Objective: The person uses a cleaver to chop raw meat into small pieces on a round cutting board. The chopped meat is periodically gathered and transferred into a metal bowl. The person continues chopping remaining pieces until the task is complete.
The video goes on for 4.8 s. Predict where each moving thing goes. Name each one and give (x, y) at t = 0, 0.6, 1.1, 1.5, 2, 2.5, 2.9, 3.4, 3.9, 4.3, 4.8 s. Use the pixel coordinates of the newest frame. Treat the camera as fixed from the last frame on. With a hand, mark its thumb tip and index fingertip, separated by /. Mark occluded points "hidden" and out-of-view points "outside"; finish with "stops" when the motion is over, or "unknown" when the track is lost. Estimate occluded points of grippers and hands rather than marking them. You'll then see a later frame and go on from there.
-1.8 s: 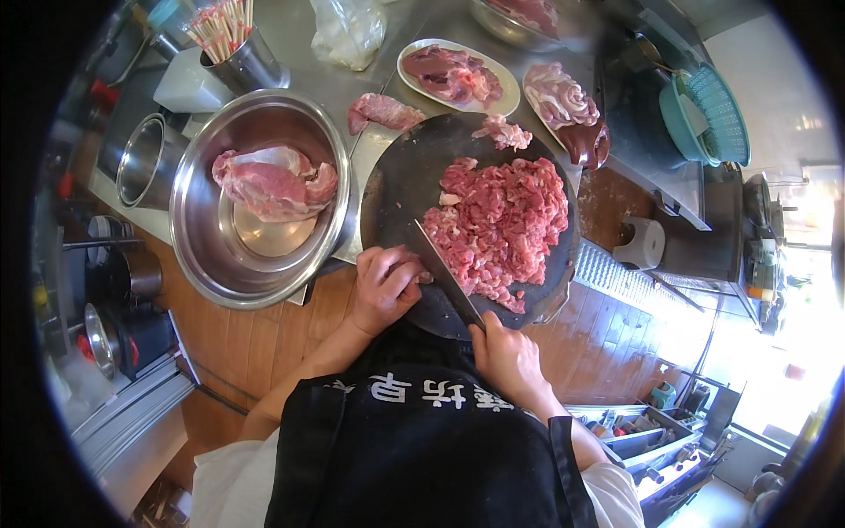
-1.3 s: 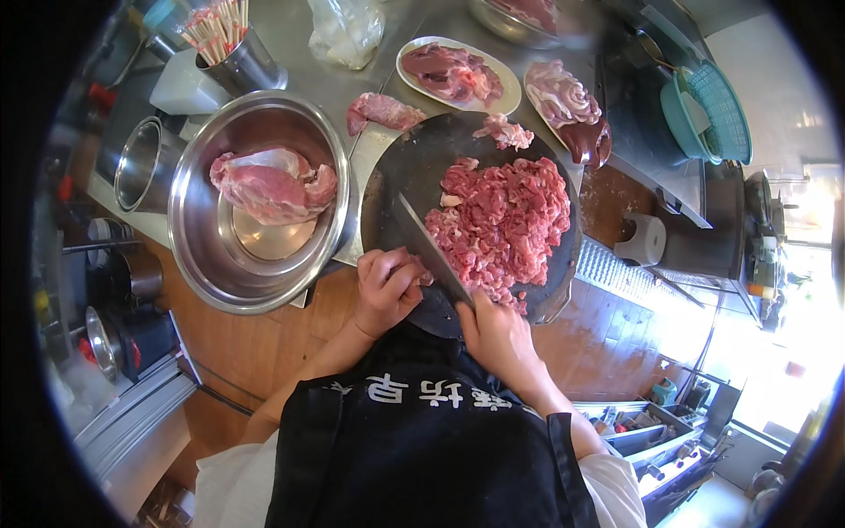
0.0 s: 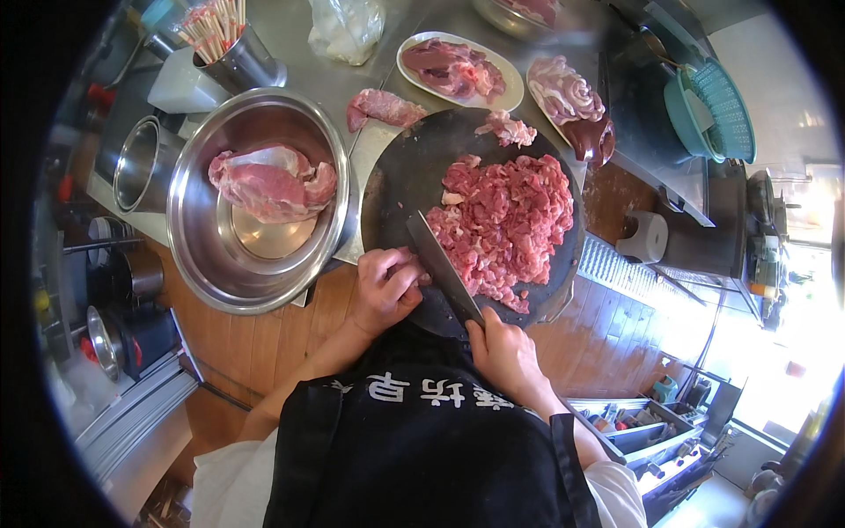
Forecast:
steel cleaver: (444, 269) (430, 234) (392, 219) (438, 281) (424, 220) (399, 234) (440, 275) (407, 246) (419, 267) (437, 248) (405, 234)
right hand: (470, 326)/(483, 324) (452, 292)/(464, 291) (425, 278)/(440, 280) (467, 338)/(480, 333) (442, 276)/(455, 280) (428, 285)/(444, 286) (467, 329)/(480, 327) (432, 300)/(445, 297) (447, 322)/(460, 321) (460, 303)/(472, 301) (439, 289)/(455, 286)

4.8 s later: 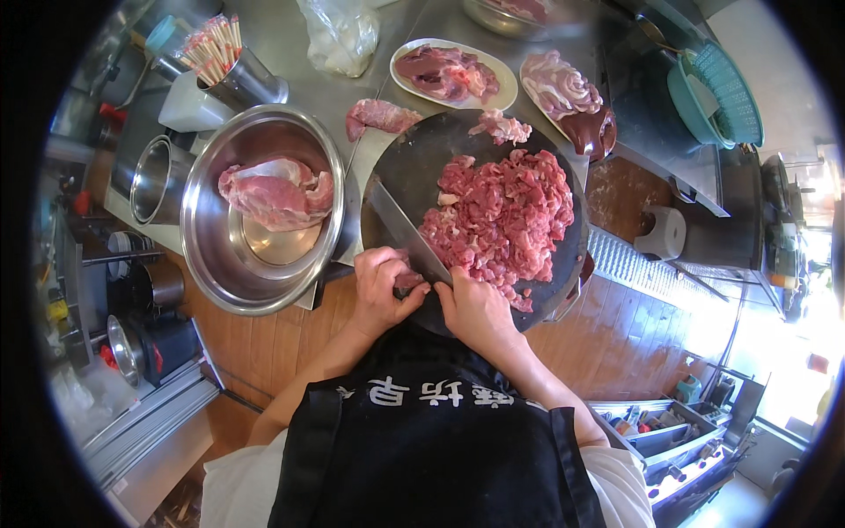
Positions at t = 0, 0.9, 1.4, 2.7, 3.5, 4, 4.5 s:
steel cleaver: (408, 235) (444, 293) (427, 244) (412, 251) (418, 237) (390, 234) (386, 232)
right hand: (442, 288)/(459, 286) (476, 348)/(490, 345) (454, 299)/(468, 297) (441, 300)/(458, 299) (440, 290)/(454, 290) (422, 282)/(438, 284) (418, 281)/(435, 281)

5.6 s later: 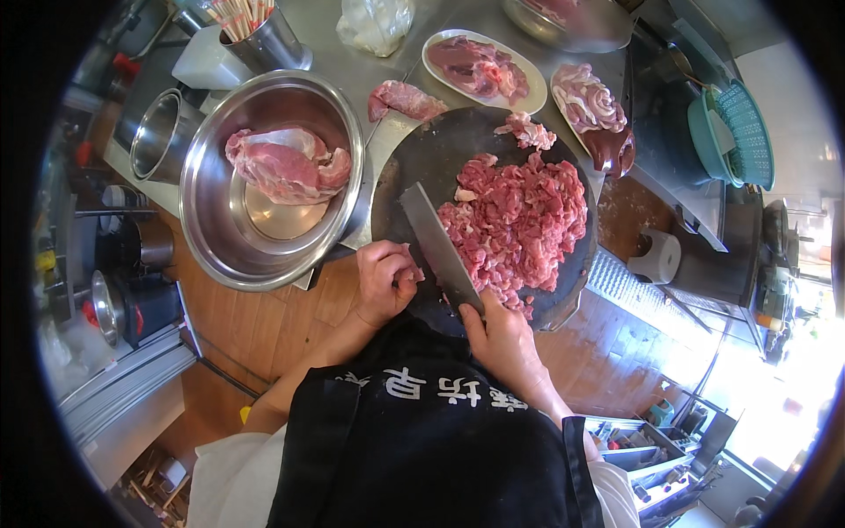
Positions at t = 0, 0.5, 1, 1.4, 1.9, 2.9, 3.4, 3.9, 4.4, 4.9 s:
steel cleaver: (441, 249) (434, 280) (444, 217) (412, 246) (414, 254) (423, 264) (423, 264) (420, 255) (436, 257) (434, 241)
right hand: (464, 310)/(478, 307) (465, 335)/(480, 332) (455, 276)/(471, 276) (436, 302)/(453, 301) (441, 308)/(459, 306) (450, 318)/(466, 314) (449, 317)/(465, 311) (446, 310)/(463, 309) (463, 313)/(477, 312) (456, 295)/(473, 295)

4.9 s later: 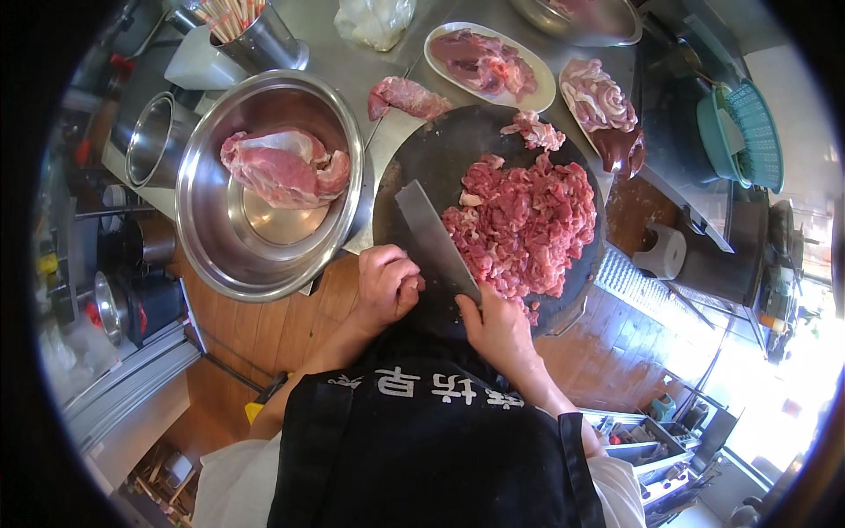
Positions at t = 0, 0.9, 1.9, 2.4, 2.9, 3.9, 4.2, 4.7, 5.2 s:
steel cleaver: (437, 244) (461, 258) (440, 271) (431, 267) (438, 278) (405, 214) (447, 268) (434, 231) (434, 201)
left hand: (422, 280)/(413, 266) (423, 278)/(423, 248) (415, 281)/(420, 270) stops
right hand: (460, 300)/(477, 299) (479, 318)/(490, 322) (468, 333)/(478, 333) (457, 331)/(467, 321) (466, 339)/(476, 332) (435, 288)/(449, 282) (466, 336)/(477, 330) (453, 299)/(464, 297) (449, 270)/(461, 267)

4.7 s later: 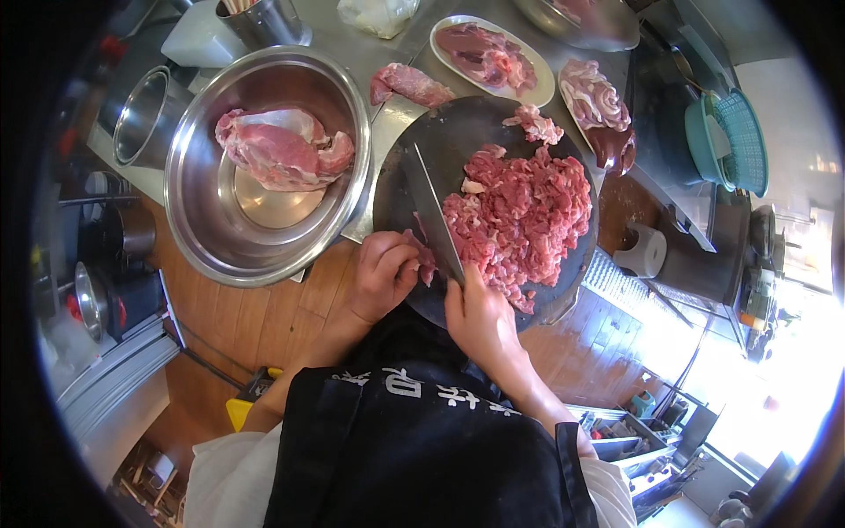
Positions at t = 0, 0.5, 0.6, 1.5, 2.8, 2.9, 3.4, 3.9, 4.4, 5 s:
steel cleaver: (433, 218) (434, 188) (447, 198) (435, 264) (431, 237) (412, 242) (388, 215) (391, 220) (411, 221) (431, 250)
left hand: (416, 259)/(412, 251) (417, 258)/(415, 252) (416, 257)/(414, 252) (412, 260)/(409, 255) (402, 261)/(401, 254) (398, 256)/(400, 251) (386, 251)/(381, 239) (395, 253)/(391, 236) (393, 245)/(393, 240) (408, 249)/(408, 243)
right hand: (451, 287)/(462, 285) (447, 257)/(458, 255) (459, 266)/(469, 262) (457, 319)/(467, 312) (448, 304)/(459, 299) (436, 309)/(448, 302) (416, 269)/(422, 264) (403, 271)/(411, 261) (435, 281)/(444, 277) (455, 319)/(466, 312)

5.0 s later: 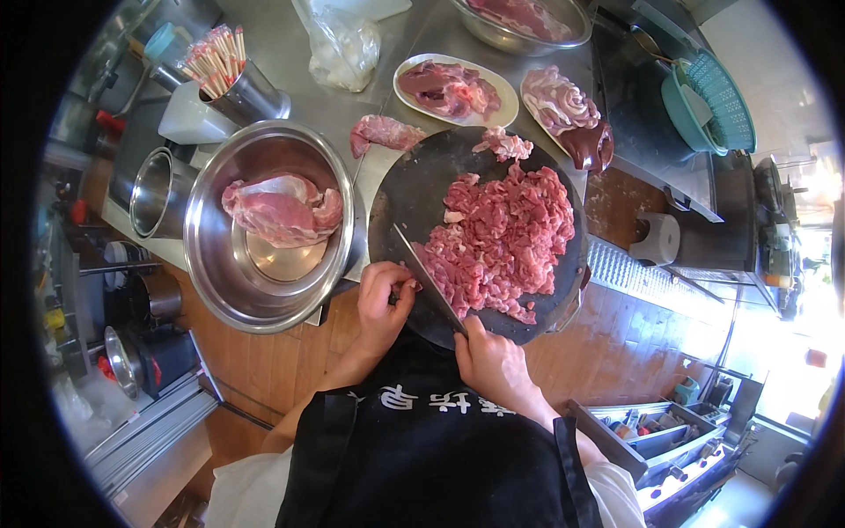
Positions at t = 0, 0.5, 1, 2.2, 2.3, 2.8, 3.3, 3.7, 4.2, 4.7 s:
steel cleaver: (428, 280) (400, 249) (433, 292) (438, 295) (419, 265) (420, 271) (442, 293) (403, 252) (411, 264) (449, 283)
right hand: (459, 339)/(469, 332) (432, 305)/(442, 299) (464, 347)/(474, 341) (468, 349)/(479, 343) (447, 320)/(458, 314) (447, 325)/(460, 320) (471, 347)/(481, 340) (436, 304)/(449, 301) (441, 318)/(454, 314) (471, 338)/(481, 330)

